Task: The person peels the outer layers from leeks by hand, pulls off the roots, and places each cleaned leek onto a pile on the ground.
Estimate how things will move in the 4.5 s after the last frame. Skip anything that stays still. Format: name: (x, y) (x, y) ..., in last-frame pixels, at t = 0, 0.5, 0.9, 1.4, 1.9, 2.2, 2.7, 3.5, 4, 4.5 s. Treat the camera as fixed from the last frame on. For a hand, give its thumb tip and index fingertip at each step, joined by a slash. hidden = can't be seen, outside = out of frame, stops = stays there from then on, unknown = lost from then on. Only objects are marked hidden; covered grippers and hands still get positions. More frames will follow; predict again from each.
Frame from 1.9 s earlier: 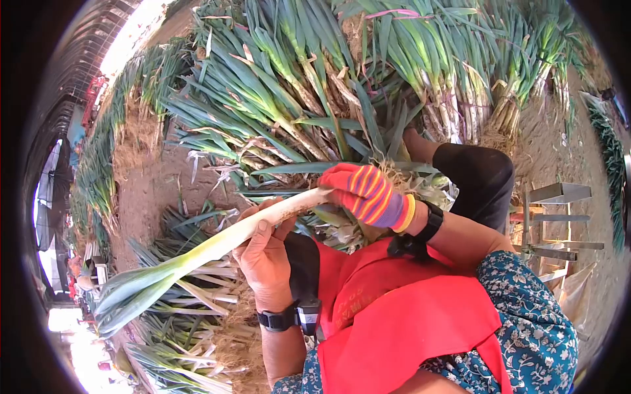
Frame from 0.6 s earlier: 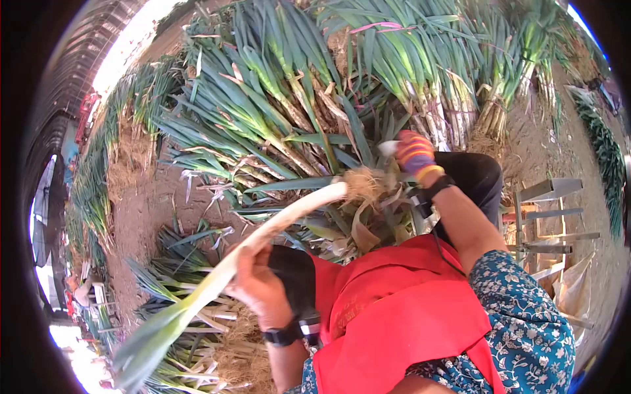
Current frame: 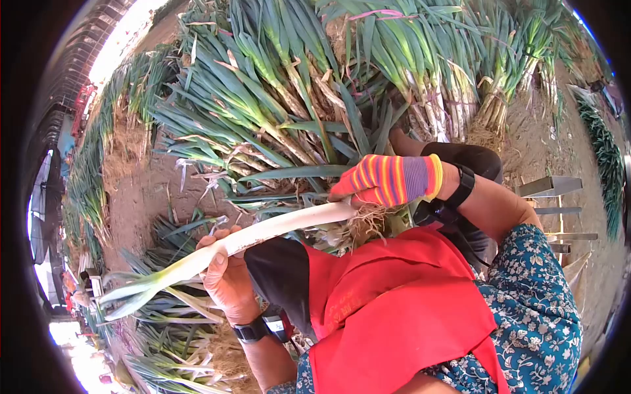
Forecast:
leek: (225, 246) (246, 254) (215, 237) (211, 237) (235, 223) (242, 220) (242, 223) (215, 222) (205, 187) (225, 233)
left hand: (219, 257)/(210, 238) (284, 234)/(276, 223) (261, 217)/(259, 218) (188, 241)/(199, 221) (220, 221)/(220, 198) (227, 222)/(225, 197) (224, 208)/(225, 206) (237, 222)/(232, 219) (344, 247)/(345, 244) (251, 220)/(254, 211)
right hand: (358, 202)/(335, 195) (381, 179)/(381, 178) (386, 166)/(377, 139) (375, 230)/(370, 209) (259, 217)/(246, 206) (265, 226)/(247, 206) (282, 237)/(259, 212) (343, 217)/(340, 198) (327, 218)/(321, 183) (326, 215)/(316, 190)

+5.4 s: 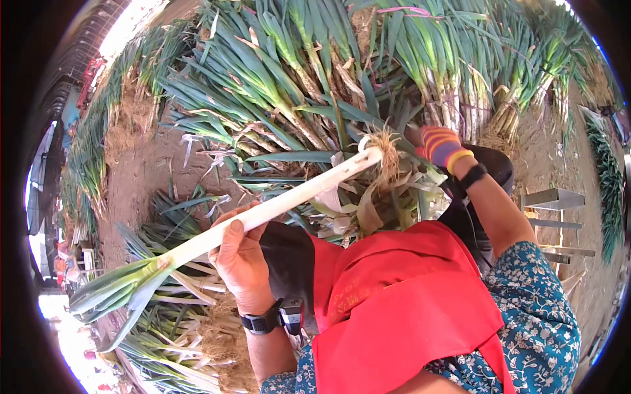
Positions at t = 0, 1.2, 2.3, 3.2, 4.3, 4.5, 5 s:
leek: (225, 232) (216, 249) hidden hidden hidden hidden hidden
leek: (284, 110) (284, 110) (284, 110) (283, 111) (262, 129) (260, 125) (255, 133)
left hand: (235, 223)/(236, 210) (231, 237)/(230, 227) (226, 158)/(230, 151) (282, 138)/(283, 137) (313, 143)/(305, 131) (289, 135)/(282, 124) (259, 134)/(252, 123)
right hand: (419, 150)/(427, 138) (355, 175)/(354, 170) (335, 169)/(332, 160) (335, 179)/(333, 164) (244, 67)/(256, 54) (285, 116)/(274, 112) (357, 202)/(355, 169)

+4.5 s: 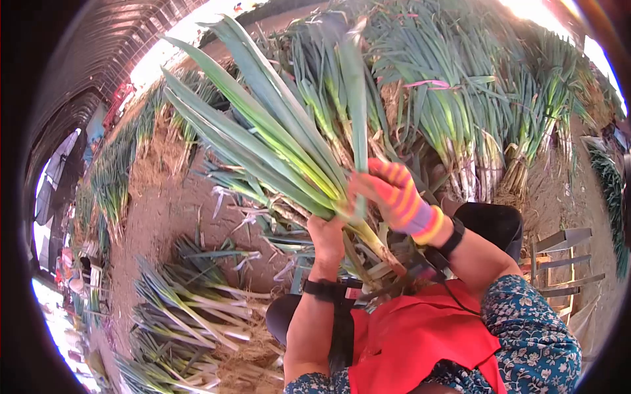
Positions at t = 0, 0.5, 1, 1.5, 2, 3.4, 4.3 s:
leek: (335, 202) (322, 207) (308, 201) (310, 163) (310, 216) (278, 229) (292, 251)
left hand: (348, 209)/(341, 199) (327, 207)/(318, 196) (313, 202)/(298, 188) (390, 250)/(379, 234) (314, 212)/(306, 199) (277, 220)/(278, 218) (266, 246)/(263, 242)
right hand: (363, 200)/(352, 195) (394, 265)/(394, 237) (381, 260)/(384, 249) (387, 233)/(391, 216) (365, 240)/(369, 212) (362, 243)/(350, 227) (436, 259)/(433, 255)

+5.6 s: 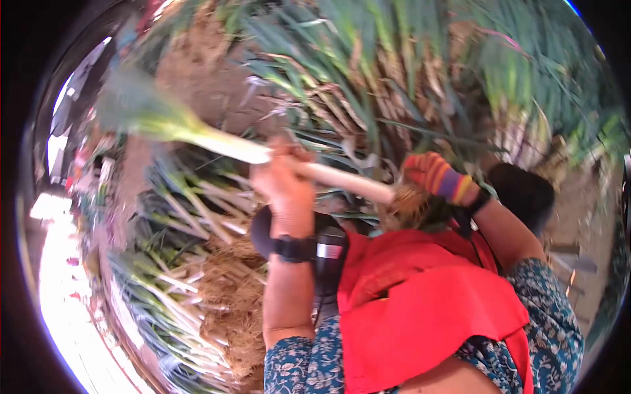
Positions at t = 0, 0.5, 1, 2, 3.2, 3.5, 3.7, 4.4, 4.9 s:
leek: (251, 153) (217, 181) hidden hidden hidden hidden hidden hidden hidden
leek: hidden hidden hidden (415, 63) (326, 48) (344, 96) (390, 95) (366, 80) (302, 109)
left hand: (292, 150)/(297, 160) (193, 170)/(199, 169) (209, 140)/(217, 140) (404, 102)/(405, 106) (415, 162)/(417, 155) (344, 82)/(358, 78) (394, 97)/(395, 85) (379, 93)/(373, 83) (296, 91)/(296, 90)
right hand: (416, 172)/(411, 163) (407, 186)/(399, 170) (419, 174)/(416, 163) (418, 138)/(417, 134) (432, 176)/(433, 158) (441, 207)/(447, 189) (413, 160)/(416, 126) (380, 163)/(376, 132) (480, 206)/(478, 199)

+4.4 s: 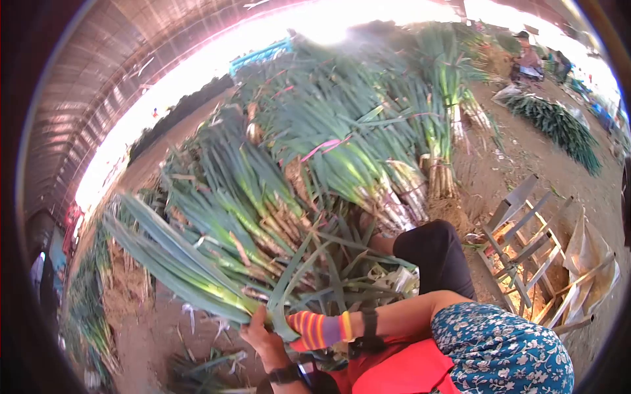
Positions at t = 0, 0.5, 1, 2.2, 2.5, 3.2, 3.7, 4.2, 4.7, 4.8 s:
leek: (246, 307) (228, 345) (237, 346) (248, 351) (249, 341) (251, 363) (240, 374) (263, 380) (258, 378) (257, 379)
left hand: (260, 309)/(254, 301) (217, 338)/(217, 335) (220, 336)/(226, 340) (217, 346)/(224, 348) (247, 329)/(257, 333) (238, 353)/(249, 356) (194, 375)/(207, 383) (212, 387)/(226, 392) (211, 382)/(225, 389) (210, 381)/(225, 389)
right hand: (291, 350)/(276, 333) (405, 283)/(400, 280) (302, 336)/(299, 329) (328, 346)/(322, 326) (302, 338)/(308, 334) (370, 278)/(375, 277) (306, 325)/(295, 305) (372, 292)/(374, 288) (308, 328)/(308, 323) (322, 321)/(323, 317)

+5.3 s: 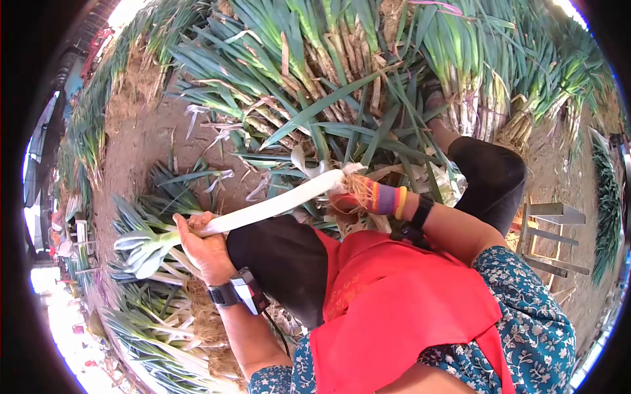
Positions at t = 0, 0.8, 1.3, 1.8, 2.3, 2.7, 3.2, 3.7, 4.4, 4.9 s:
leek: (237, 219) (133, 264) hidden hidden hidden hidden hidden hidden hidden hidden
leek: hidden hidden (373, 42) (366, 41) (276, 113) (256, 139) (229, 145) (252, 135) (259, 135) (259, 137)
left hand: (173, 215)/(188, 227) (104, 262)/(100, 256) (299, 126)/(304, 127) (322, 107)/(327, 111) (265, 90)/(270, 87) (252, 121)/(253, 102) (227, 133)/(225, 117) (260, 116)/(275, 111) (265, 118)/(258, 106) (254, 113)/(270, 118)
right hand: (338, 205)/(328, 193) (367, 160)/(367, 146) (370, 98)/(380, 95) (363, 91)/(366, 103) (380, 217)/(373, 207) (281, 153)/(279, 133) (356, 201)/(353, 180) (305, 142)/(312, 133) (367, 121)/(368, 102) (314, 166)/(315, 159)

